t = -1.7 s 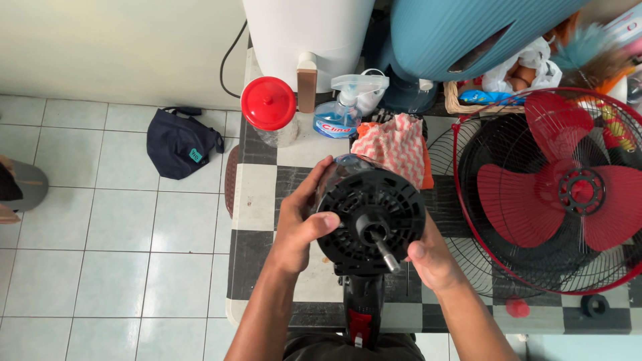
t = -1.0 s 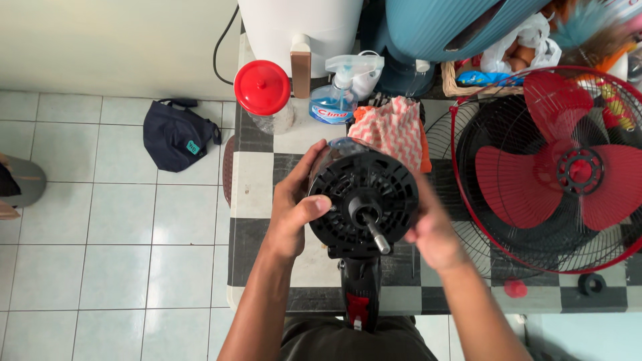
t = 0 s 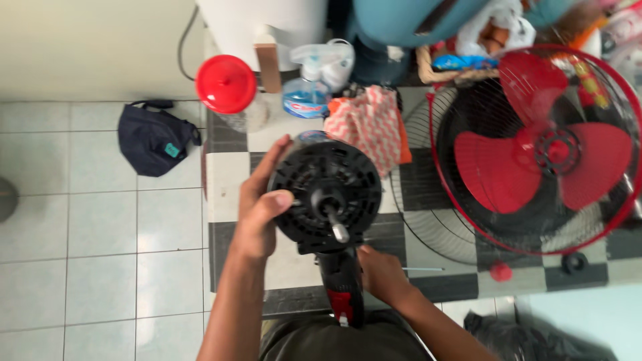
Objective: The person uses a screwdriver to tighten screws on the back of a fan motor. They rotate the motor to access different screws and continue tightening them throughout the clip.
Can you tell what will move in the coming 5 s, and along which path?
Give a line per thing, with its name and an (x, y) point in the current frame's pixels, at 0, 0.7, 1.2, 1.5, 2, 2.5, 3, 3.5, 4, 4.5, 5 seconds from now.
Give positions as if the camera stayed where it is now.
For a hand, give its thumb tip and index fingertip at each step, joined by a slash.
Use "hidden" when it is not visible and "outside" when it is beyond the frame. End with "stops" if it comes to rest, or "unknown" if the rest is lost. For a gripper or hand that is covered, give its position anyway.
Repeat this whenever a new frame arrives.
black fan motor on its stand: (326, 198) (338, 200) (338, 200) (339, 199) (340, 198) stops
red and black screwdriver: (403, 269) (436, 192) (374, 177) (378, 182) (464, 167) (459, 188) (444, 194) (446, 191) (445, 200) (445, 151) (455, 117)
small silver screw: hidden (380, 174) (364, 173) (356, 173) (344, 172) (346, 172) (331, 179) (336, 175) (337, 174) (318, 177) (322, 176)
left hand: (283, 199)/(286, 139) (294, 202)/(292, 143) (301, 200)/(294, 144) (300, 200)/(295, 144) (300, 201)/(296, 144) (303, 202)/(297, 143) (304, 203)/(297, 143) (304, 201)/(298, 142) stops
right hand: (356, 270)/(357, 261) (386, 182)/(393, 170) (348, 179)/(337, 165) (361, 183)/(338, 168) (407, 172)/(427, 147) (565, 280)/(579, 243) (555, 329)/(560, 240) (545, 286)/(554, 240) (547, 291)/(551, 251) (524, 196)/(516, 138) (493, 82)/(511, 30)

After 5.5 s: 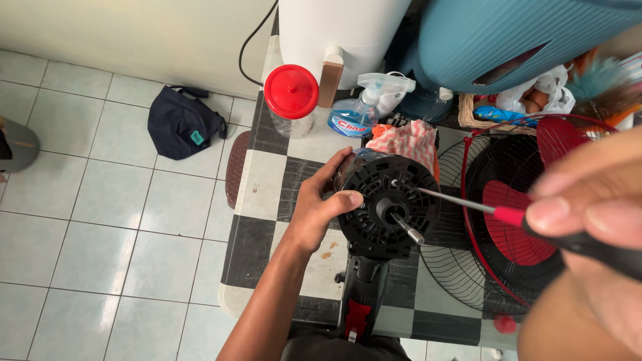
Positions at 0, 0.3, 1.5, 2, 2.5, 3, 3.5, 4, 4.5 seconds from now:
red and black screwdriver: (514, 218) (507, 211) (503, 190) (498, 193) (502, 185) (503, 184) (504, 188) (505, 189) (506, 176)
right hand: (579, 229)/(591, 174) (577, 248)/(570, 191) (542, 234)/(590, 169) (581, 213)/(564, 187) (575, 199)/(558, 159) (571, 205)/(561, 158) (561, 225)/(553, 182) (562, 212)/(560, 186) (567, 197)/(569, 161)

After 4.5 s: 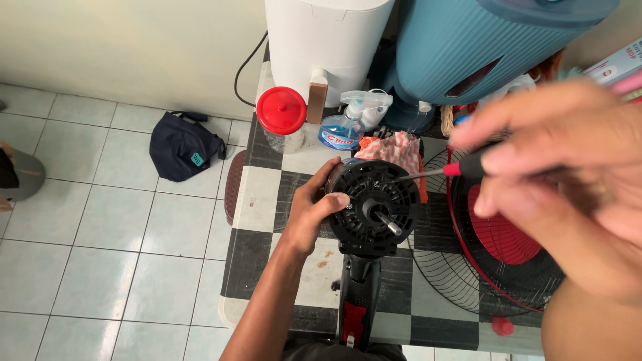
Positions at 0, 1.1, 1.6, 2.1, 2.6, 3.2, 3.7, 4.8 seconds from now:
black fan motor on its stand: (369, 208) (370, 206) (370, 206) (366, 205) (365, 206) (324, 198) (313, 199) (336, 203)
red and black screwdriver: (464, 168) (463, 204) (466, 202) (485, 200) (418, 252) (391, 273) (391, 234) (435, 267)
small silver screw: (377, 185) (380, 184) (379, 182) (373, 183) (368, 182) (324, 172) (312, 175) (337, 179)
small silver screw: hidden hidden hidden hidden hidden (388, 221) (384, 223) (401, 251)
left hand: (341, 200)/(338, 160) (342, 201)/(339, 161) (342, 201)/(336, 159) (337, 201)/(332, 159) (331, 200)/(332, 159) (289, 188)/(310, 167) (277, 190)/(302, 174) (306, 194)/(317, 158)
right hand: (516, 184)/(512, 151) (449, 217)/(486, 150) (455, 208)/(524, 163) (514, 198)/(547, 208) (548, 164)/(573, 147) (381, 276)/(389, 272) (382, 235)/(389, 221) (401, 256)/(409, 249)

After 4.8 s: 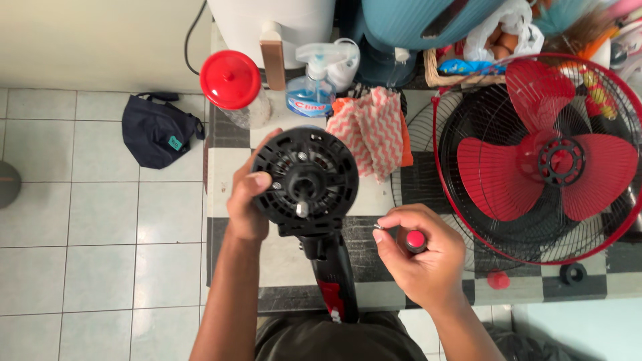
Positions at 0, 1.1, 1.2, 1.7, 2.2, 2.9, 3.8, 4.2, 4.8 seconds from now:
black fan motor on its stand: (305, 183) (330, 188) (331, 187) (332, 188) stops
red and black screwdriver: (414, 241) (390, 207) (391, 206) (395, 205) (394, 210) (388, 205) (530, 267) (477, 266) (462, 259)
small silver screw: (303, 155) (333, 161) (333, 161) (336, 161) stops
small silver screw: (378, 227) (358, 190) (359, 190) (360, 190) (362, 192) (363, 189) (366, 186) (367, 186) (357, 191)
left hand: (265, 178)/(280, 134) (286, 189)/(293, 134) (286, 189)/(292, 133) (289, 188)/(294, 133) (291, 189)/(294, 133) (290, 187)/(295, 132) stops
right hand: (378, 232)/(385, 225) (356, 199)/(362, 184) (356, 200)/(363, 186) (361, 201)/(366, 188) (362, 198)/(369, 186) (365, 198)/(369, 187) (548, 320)/(581, 317) outside/(596, 351) (493, 360)/(569, 351)

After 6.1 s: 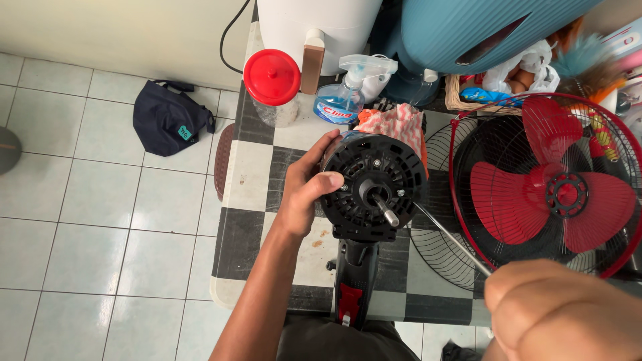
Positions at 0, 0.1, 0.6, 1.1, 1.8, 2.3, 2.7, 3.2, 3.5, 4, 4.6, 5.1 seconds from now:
red and black screwdriver: (485, 271) (482, 276) (489, 279) (481, 276) (527, 229) (521, 224) (514, 226) (513, 236) (517, 226) (533, 215) (531, 209) (532, 201)
right hand: outside/(575, 353) outside/(544, 358) outside outside outside/(623, 239) (592, 259)/(590, 221) (612, 264)/(610, 240) (615, 277)/(623, 233) (597, 257)/(596, 209) (607, 256)/(623, 221) (613, 252)/(635, 201) (603, 232)/(599, 192)

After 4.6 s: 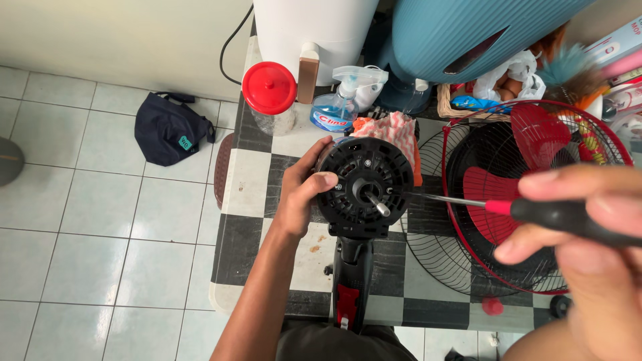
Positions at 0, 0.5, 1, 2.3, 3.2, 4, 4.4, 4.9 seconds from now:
red and black screwdriver: (516, 209) (516, 201) (520, 219) (512, 210) (519, 203) (504, 198) (496, 208) (509, 207)
right hand: (590, 246)/(608, 199) (580, 228)/(577, 192) (552, 239)/(556, 211) (565, 227)/(570, 187) (535, 215)/(554, 175) (547, 207)/(557, 183) (514, 202)/(555, 188) (511, 220)/(538, 189)

